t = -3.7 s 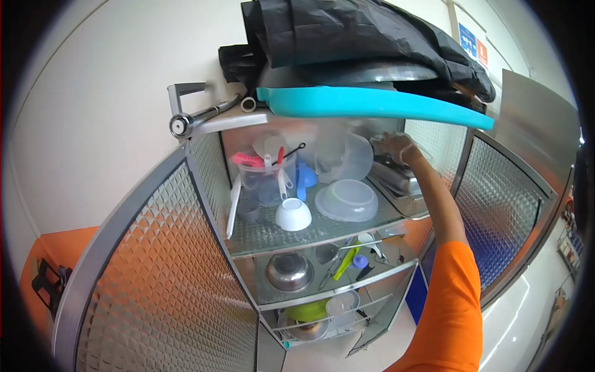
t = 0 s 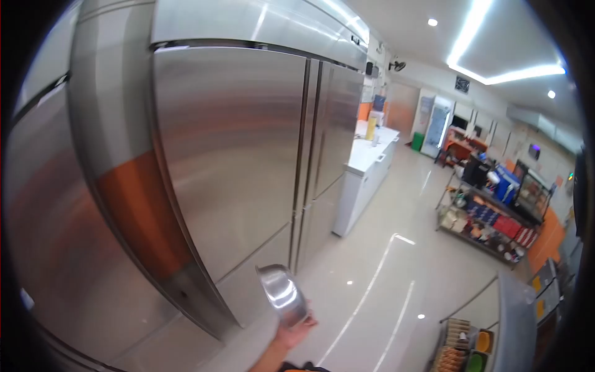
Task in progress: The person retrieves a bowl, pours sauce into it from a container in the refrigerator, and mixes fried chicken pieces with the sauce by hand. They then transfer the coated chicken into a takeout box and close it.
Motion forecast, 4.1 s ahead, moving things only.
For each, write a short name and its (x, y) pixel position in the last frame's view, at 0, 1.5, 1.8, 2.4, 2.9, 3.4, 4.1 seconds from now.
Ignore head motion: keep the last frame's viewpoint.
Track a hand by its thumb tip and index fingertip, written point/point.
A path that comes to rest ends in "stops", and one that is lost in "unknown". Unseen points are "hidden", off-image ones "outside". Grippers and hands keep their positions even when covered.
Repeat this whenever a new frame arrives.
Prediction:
round steel mixing bowl: (283, 294) (325, 192) (322, 174) (347, 174) (387, 206) (415, 227) (482, 292)
steel refrigerator door: (333, 130) (387, 124) (382, 113) hidden hidden hidden hidden
left hand: (294, 300)/(310, 294) (335, 187)/(330, 188) (331, 169)/(323, 171) (355, 171)/(347, 178) (401, 199)/(392, 207) (429, 218)/(421, 228) (479, 279)/(475, 281)
right hand: (406, 355)/(404, 355) (429, 161)/(432, 158) (407, 145)/(415, 146) (329, 96)/(335, 88) (331, 102)/(339, 89) (374, 135)/(368, 112) (425, 184)/(412, 157)

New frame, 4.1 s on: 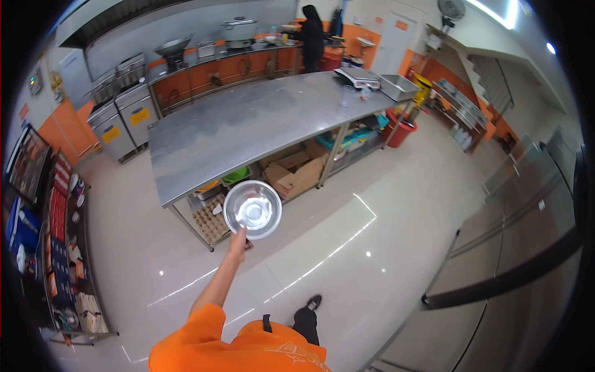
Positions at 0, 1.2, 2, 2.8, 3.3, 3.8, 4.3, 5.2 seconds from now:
round steel mixing bowl: (252, 209) (207, 145) stops
steel pan of red sauce: hidden (253, 129) (250, 128) (252, 132) (251, 141) (341, 225) hidden hidden
notched steel pan lid: hidden (239, 82) (203, 89) (248, 108) (259, 122) (351, 228) hidden hidden
small black sauce ladle: hidden (270, 135) (254, 131) (264, 137) (301, 177) (353, 235) hidden hidden
left hand: (244, 226)/(248, 230) (237, 121)/(239, 118) (196, 111)/(196, 110) (246, 129)/(249, 128) (241, 140)/(262, 127) (326, 233)/(369, 224) unknown
right hand: (479, 346)/(510, 360) (253, 146)/(266, 135) (264, 139)/(271, 124) (297, 161)/(308, 153) (297, 228)/(314, 225) (298, 329)/(314, 336) outside unknown

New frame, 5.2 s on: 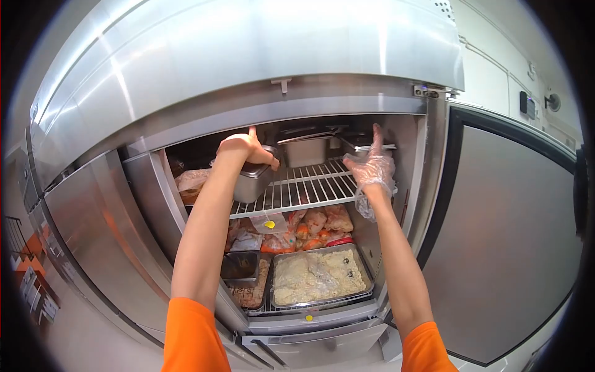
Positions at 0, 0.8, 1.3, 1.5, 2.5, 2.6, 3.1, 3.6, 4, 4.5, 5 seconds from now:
steel pan of red sauce: (251, 177) (236, 179) (240, 179) (240, 179) hidden hidden hidden hidden hidden hidden hidden
notched steel pan lid: (260, 152) (232, 160) (235, 161) (235, 161) hidden hidden hidden hidden hidden hidden hidden
steel pan of dark brown sauce: (364, 155) (366, 168) (330, 257) (297, 308) (276, 341) (278, 342) (267, 345) outside hidden hidden hidden
plain steel pan lid: (363, 142) (361, 150) (316, 245) (283, 298) (283, 305) (289, 307) (293, 314) (238, 356) outside hidden hidden
left hand: (275, 169)/(245, 127) (308, 166)/(279, 138) (286, 256)/(309, 237) (268, 299)/(284, 286) (243, 339)/(261, 326) (244, 339)/(263, 326) (234, 341)/(253, 330) outside unknown
right hand: (351, 159)/(380, 124) (361, 165)/(388, 157) (325, 274)/(360, 251) (301, 330)/(322, 304) (288, 295)/(288, 289) (293, 291)/(292, 287) (303, 298)/(294, 291) (230, 347)/(230, 341) outside unknown

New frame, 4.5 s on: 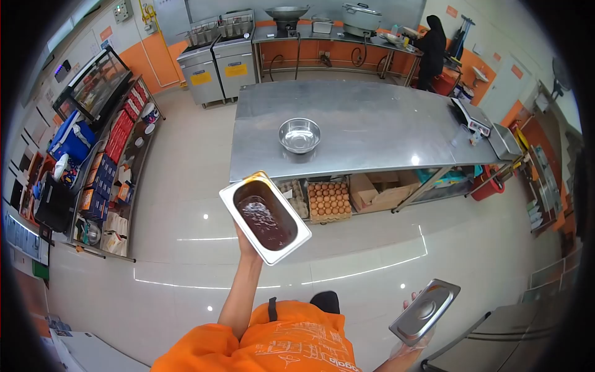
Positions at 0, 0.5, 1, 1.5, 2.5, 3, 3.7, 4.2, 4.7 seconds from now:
steel pan of dark brown sauce: (265, 218) (272, 135) (278, 118) (284, 114) (287, 112) (287, 114) (280, 120) stops
plain steel pan lid: (425, 312) (432, 185) (407, 152) (404, 158) (394, 154) (395, 156) (355, 136) (334, 139) (321, 132)
left hand: (239, 213)/(257, 202) (245, 130)/(261, 124) (264, 110)/(265, 110) (275, 104)/(275, 104) (281, 104)/(277, 103) (279, 104)/(277, 104) (261, 111)/(274, 110) stops
right hand: (436, 314)/(433, 299) (438, 181)/(434, 173) (406, 144)/(410, 142) (409, 148)/(408, 149) (399, 141)/(398, 146) (400, 143)/(398, 148) (355, 126)/(357, 131) (334, 131)/(332, 136) (320, 124)/(318, 129)

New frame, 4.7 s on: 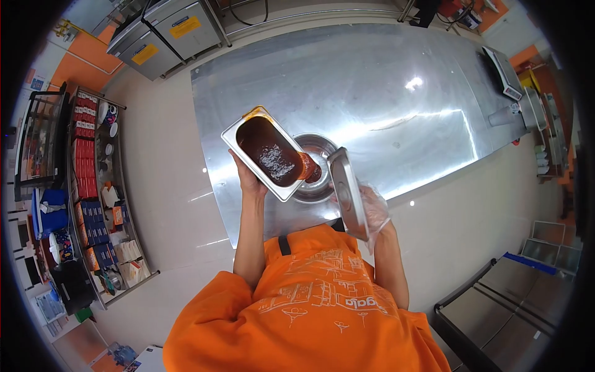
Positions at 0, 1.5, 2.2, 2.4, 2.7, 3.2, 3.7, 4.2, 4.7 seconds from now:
plain steel pan lid: (347, 193) (333, 188) (330, 187) (328, 196) (330, 200) (335, 208) (346, 191) (337, 178) (261, 160)
left hand: (228, 150)/(251, 130) (228, 153)/(246, 138) (227, 155)/(247, 137) (228, 154)/(246, 139) (229, 152)/(246, 139) (230, 154)/(248, 137) (227, 156)/(252, 138) (245, 156)/(270, 143) (253, 155)/(274, 142)
right hand: (345, 184)/(340, 178) (335, 176)/(331, 165) (328, 175)/(328, 161) (332, 181)/(325, 167) (338, 184)/(330, 176) (343, 196)/(334, 194) (353, 181)/(340, 176) (335, 168)/(333, 161) (269, 159)/(280, 149)

